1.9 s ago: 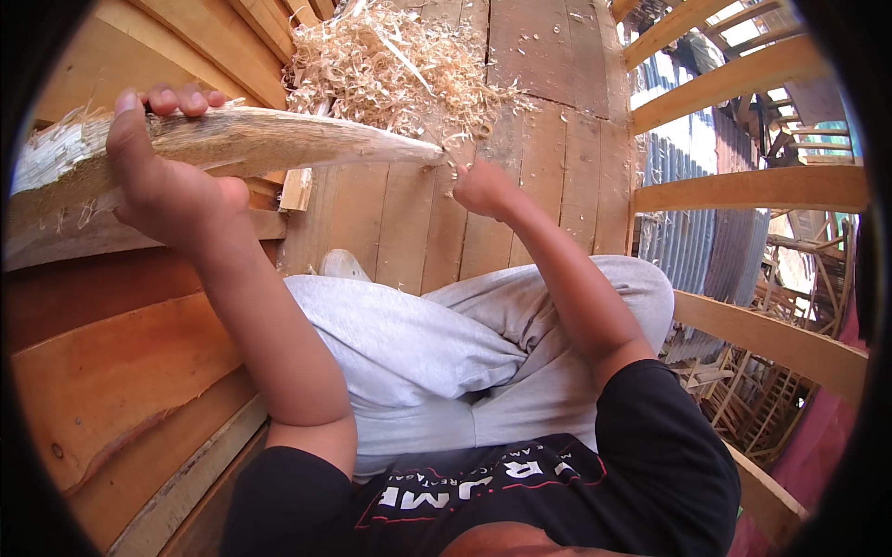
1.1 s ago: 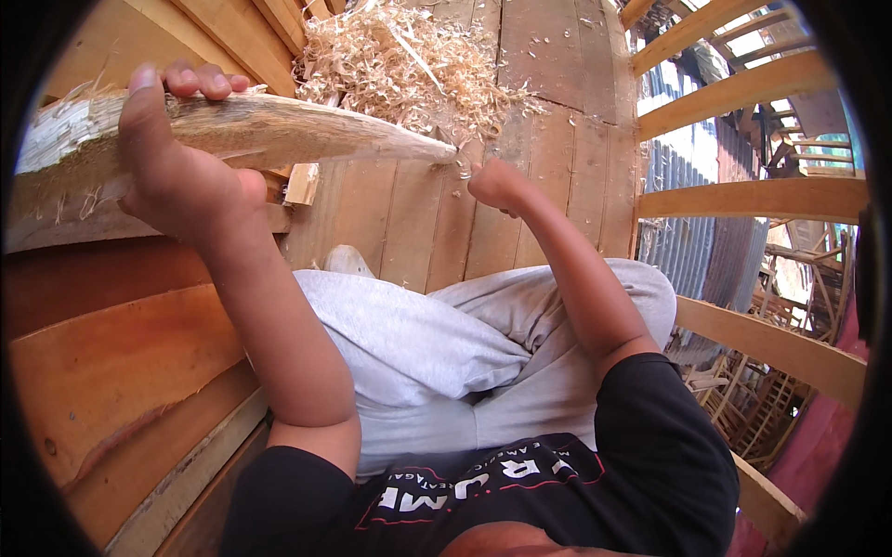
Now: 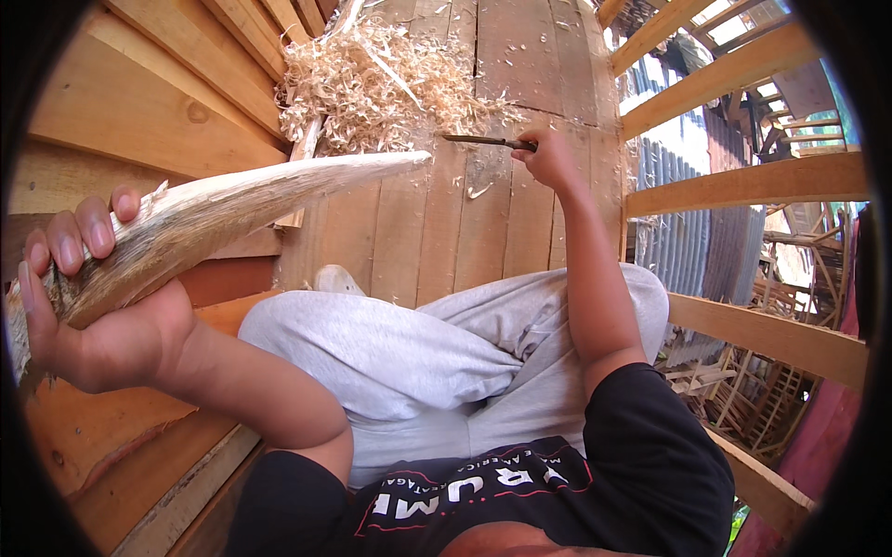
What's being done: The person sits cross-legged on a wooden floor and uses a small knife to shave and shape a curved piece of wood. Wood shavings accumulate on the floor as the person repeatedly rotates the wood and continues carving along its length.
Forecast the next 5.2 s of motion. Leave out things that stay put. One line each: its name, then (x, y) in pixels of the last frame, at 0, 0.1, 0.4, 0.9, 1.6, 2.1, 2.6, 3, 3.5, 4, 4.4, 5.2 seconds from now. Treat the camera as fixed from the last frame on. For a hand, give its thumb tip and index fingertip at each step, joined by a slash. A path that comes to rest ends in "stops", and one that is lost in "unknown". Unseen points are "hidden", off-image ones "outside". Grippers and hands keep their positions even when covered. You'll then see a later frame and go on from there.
long curved piece of wood: (209, 216) (206, 221) (202, 228) (192, 234) (186, 239) (185, 241) (187, 236) (184, 233) (213, 191) (226, 173) (232, 177) (225, 182)
small dark-handled knife: (491, 141) (492, 162) (505, 159) (481, 171) (468, 160) (471, 184) (472, 220) (475, 189) (411, 171) (376, 158) (395, 165) (402, 167)
left hand: (31, 294)/(47, 265) (32, 295)/(47, 269) (35, 279)/(53, 253) (40, 266)/(56, 238) (35, 279)/(50, 256) (39, 267)/(54, 246) (42, 259)/(58, 238) (46, 246)/(62, 226) (102, 190)/(125, 163) (101, 181)/(120, 154) (107, 180)/(125, 159) (110, 184)/(129, 159)
right hand: (514, 164)/(516, 150) (519, 177)/(518, 163) (531, 172)/(530, 157) (504, 173)/(501, 158) (493, 172)/(494, 159) (497, 183)/(493, 171) (495, 202)/(488, 192) (503, 181)/(500, 169) (424, 179)/(434, 193) (401, 177)/(411, 193) (413, 181)/(423, 201) (411, 177)/(426, 199)

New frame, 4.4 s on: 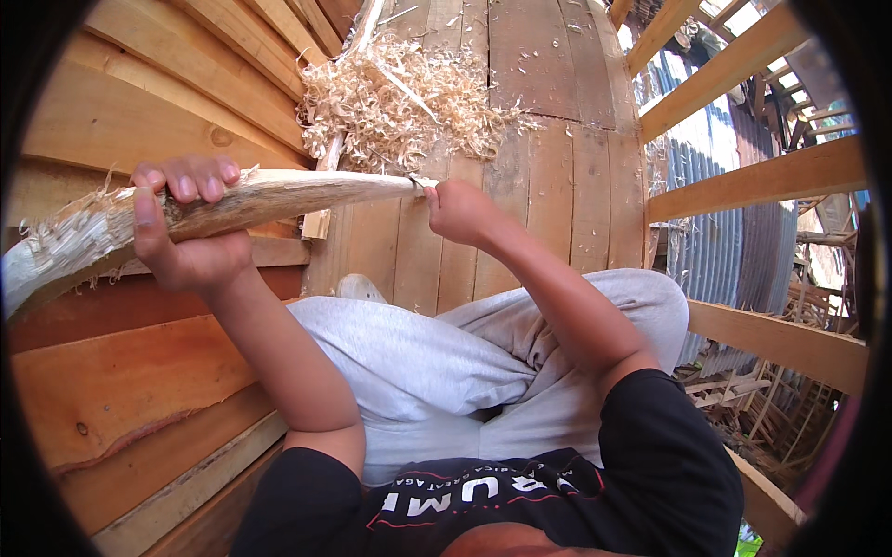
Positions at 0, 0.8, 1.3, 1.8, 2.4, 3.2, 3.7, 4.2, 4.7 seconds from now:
long curved piece of wood: (244, 201) (238, 205) (228, 213) (234, 209) (237, 208) (221, 222) (222, 205) (224, 200) (226, 196)
small dark-handled knife: (411, 178) (419, 180) (379, 176) (415, 176) (422, 183) (437, 195) (431, 193) (411, 178) (415, 181)
left hand: (139, 206)/(153, 189) (142, 209)/(157, 188) (139, 218)/(154, 193) (131, 223)/(150, 196) (131, 230)/(149, 201) (146, 253)/(159, 185) (189, 172)/(179, 174) stops
right hand: (428, 193)/(440, 212) (427, 190)/(444, 210) (404, 193)/(419, 211) (432, 191)/(447, 208) (432, 192)/(450, 210) (454, 209)/(463, 214) (451, 220)/(460, 222) (431, 204)/(443, 210) (427, 196)/(448, 213)

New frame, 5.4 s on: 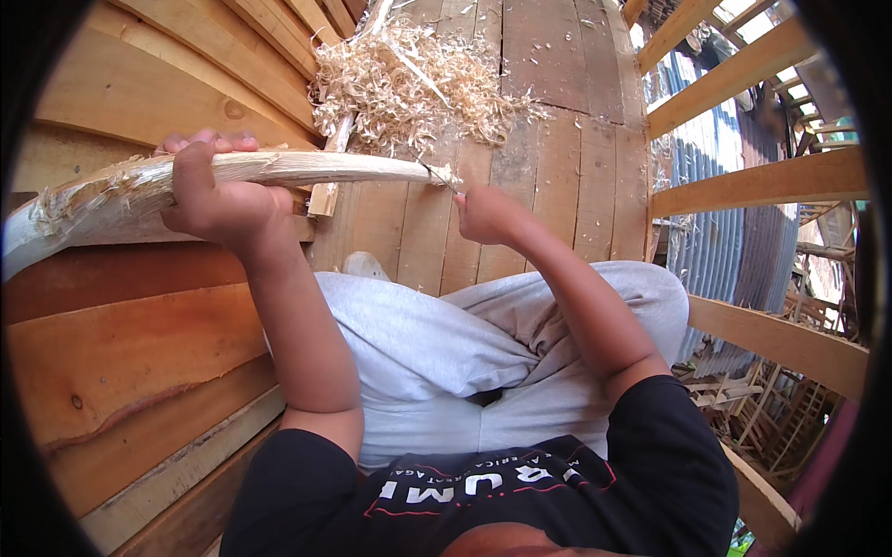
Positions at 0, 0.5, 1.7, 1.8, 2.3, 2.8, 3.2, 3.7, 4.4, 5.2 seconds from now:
long curved piece of wood: (240, 168) (236, 168) (257, 157) (252, 171) (241, 171) (240, 171) (241, 168) (243, 172) (247, 173) (252, 160)
small dark-handled knife: (432, 171) (433, 171) (448, 173) (445, 178) (460, 185) (438, 174) (434, 171) (429, 173) (430, 176) (451, 175)
left hand: (204, 141)/(191, 149) (201, 141)/(190, 149) (212, 124)/(204, 133) (207, 144)/(195, 147) (208, 138)/(195, 146) (202, 144)/(187, 150) (201, 141)/(190, 149) (193, 145)/(185, 150) (190, 147)/(186, 157) (197, 134)/(191, 144)
right hand: (461, 207)/(474, 217) (460, 204)/(471, 209) (465, 197)/(465, 198) (464, 203)/(474, 213) (472, 203)/(482, 211) (458, 191)/(473, 208) (446, 186)/(461, 206) (442, 184)/(459, 201) (438, 186)/(455, 205) (455, 191)/(469, 211)

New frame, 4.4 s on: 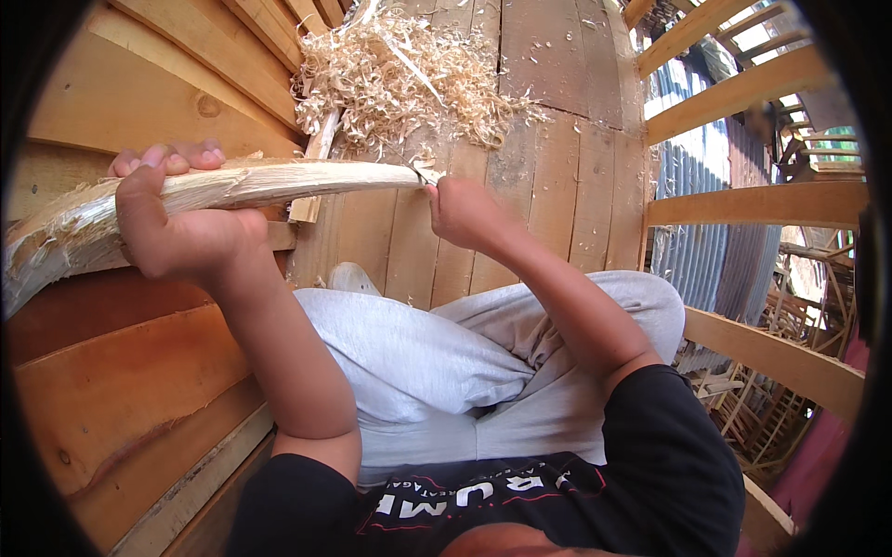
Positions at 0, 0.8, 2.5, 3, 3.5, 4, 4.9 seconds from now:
long curved piece of wood: (216, 187) (221, 171) (99, 324) (93, 202) (89, 235) (100, 226) (155, 70)
small dark-handled knife: (420, 175) (441, 174) (438, 167) (473, 159) (502, 135) (502, 143) (457, 168)
left hand: (146, 159)/(142, 169) (153, 142)/(148, 154) (153, 230)/(133, 239) (209, 150)/(179, 153) (186, 166)/(151, 163) (213, 162)/(180, 168) (248, 33)/(214, 33)
right hand: (428, 187)/(445, 207) (445, 192)/(460, 213) (460, 203)/(460, 197) (506, 170)/(504, 164) (527, 148)/(523, 139) (527, 157)/(523, 147) (490, 179)/(490, 167)

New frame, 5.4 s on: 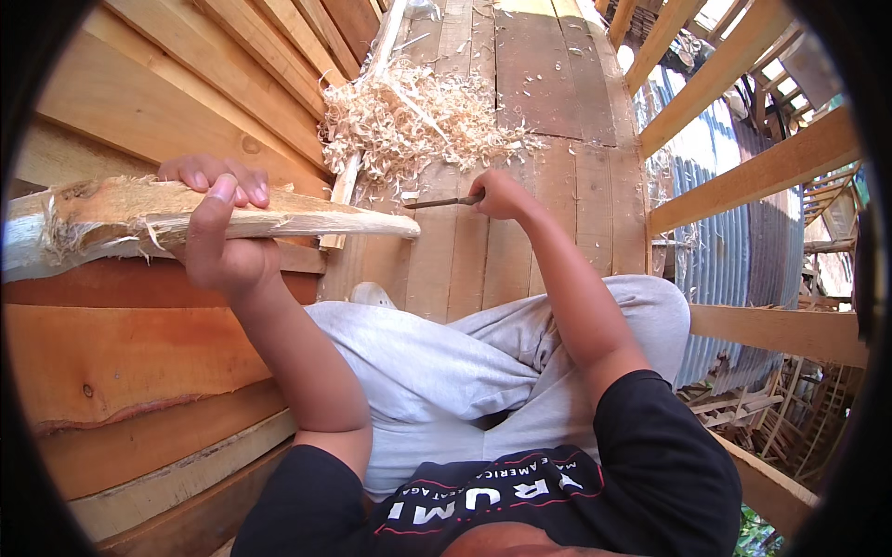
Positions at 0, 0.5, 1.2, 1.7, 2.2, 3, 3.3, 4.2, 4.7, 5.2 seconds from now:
long curved piece of wood: (178, 216) (221, 229) (256, 185) (211, 178) (206, 176) (273, 167) stops
small dark-handled knife: (446, 202) (457, 170) (454, 204) (415, 179) (400, 170) (408, 168) (401, 176) (427, 182) (397, 179) (419, 180)
left hand: (221, 186)/(198, 177) (190, 209)/(174, 197) (222, 148)/(226, 166) (218, 121)/(217, 142) (211, 121)/(185, 149) (213, 124)/(215, 148) (210, 128)/(212, 153) (211, 124)/(205, 148) (201, 132)/(199, 153) (212, 125)/(203, 145)
right hand: (479, 203)/(478, 195) (481, 183)/(488, 184) (455, 201)/(463, 227) (431, 190)/(440, 222) (413, 181)/(427, 213) (419, 185)/(429, 217) (424, 189)/(437, 219) (432, 190)/(445, 216) (414, 189)/(425, 215) (424, 189)/(434, 216)

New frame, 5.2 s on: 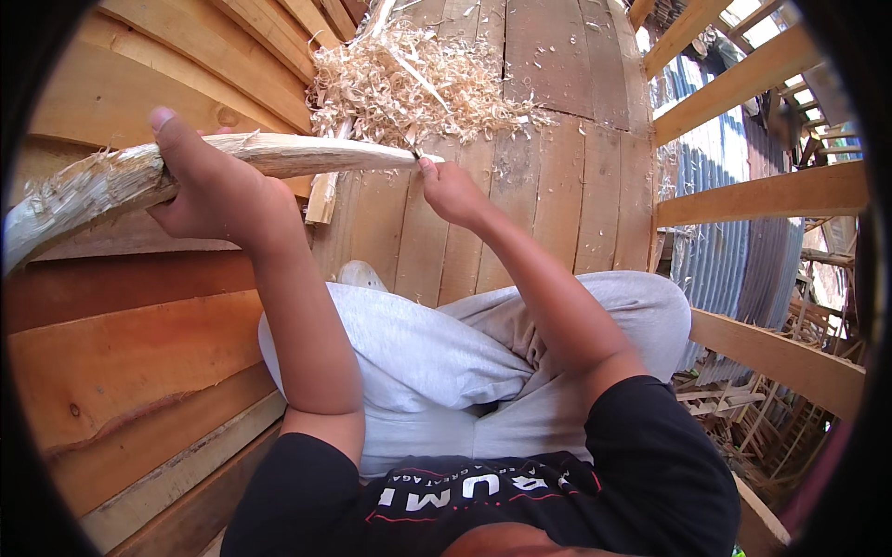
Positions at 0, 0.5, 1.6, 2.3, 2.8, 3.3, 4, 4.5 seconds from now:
long curved piece of wood: (240, 150) (245, 151) (234, 157) (230, 156) (232, 157) (228, 155) (195, 148) (208, 106)
small dark-handled knife: (414, 152) (400, 151) (421, 158) (412, 156) (430, 155) (432, 157) (441, 163) (440, 163)
left hand: (167, 113)/(164, 131) (162, 119)/(151, 137) (157, 121)/(153, 145) (158, 124)/(163, 142) (158, 123)/(163, 143) (171, 109)/(163, 123) (239, 100)/(220, 100) (256, 64)/(225, 65)
right hand: (420, 162)/(429, 191) (413, 162)/(417, 187) (421, 162)/(431, 190) (421, 166)/(430, 193) (429, 163)/(439, 193) (443, 172)/(455, 188) (451, 195)/(462, 208) (441, 174)/(455, 193)

